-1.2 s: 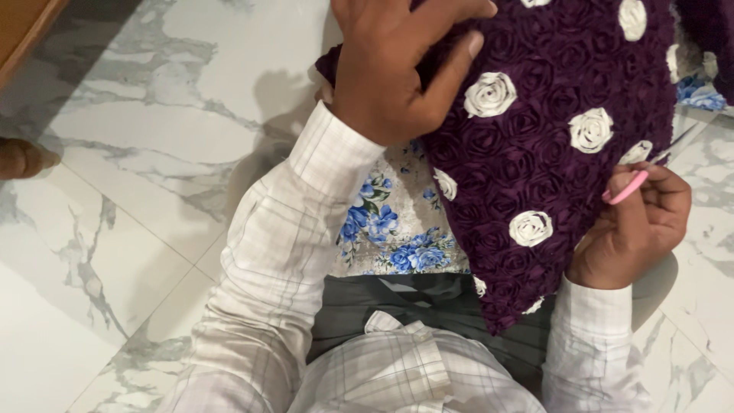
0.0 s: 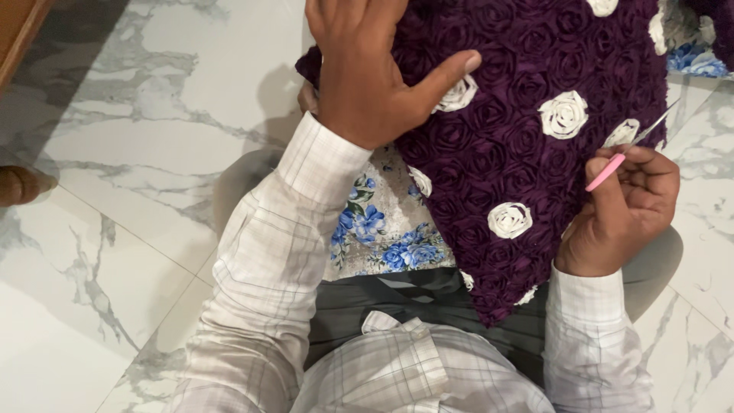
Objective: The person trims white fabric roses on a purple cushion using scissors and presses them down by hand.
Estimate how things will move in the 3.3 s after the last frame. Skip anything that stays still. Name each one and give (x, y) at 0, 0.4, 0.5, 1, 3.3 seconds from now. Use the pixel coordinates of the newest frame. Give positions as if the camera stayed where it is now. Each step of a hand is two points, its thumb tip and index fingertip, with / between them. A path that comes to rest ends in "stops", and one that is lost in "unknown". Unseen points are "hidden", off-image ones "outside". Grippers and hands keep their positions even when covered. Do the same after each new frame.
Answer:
small pink-handled scissors: (623, 155) (617, 156) (615, 155) (606, 157) (591, 204)
left hand: (471, 56)/outside (437, 47)/(440, 21) (451, 79)/(478, 53) (505, 150)/(529, 150) (570, 86)/(552, 96)
right hand: (597, 164)/(631, 152) (590, 165)/(622, 159) (586, 165)/(619, 160) (575, 167)/(610, 164) (557, 225)/(586, 202)

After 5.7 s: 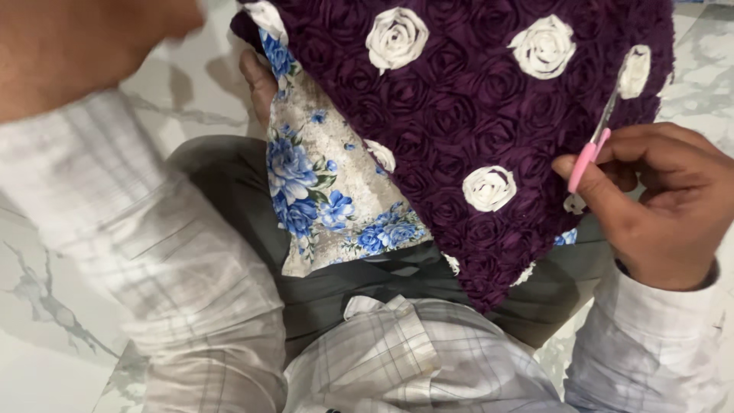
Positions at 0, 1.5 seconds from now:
small pink-handled scissors: (598, 135) (620, 132)
right hand: (557, 165)/(587, 170) (571, 139)/(625, 142)

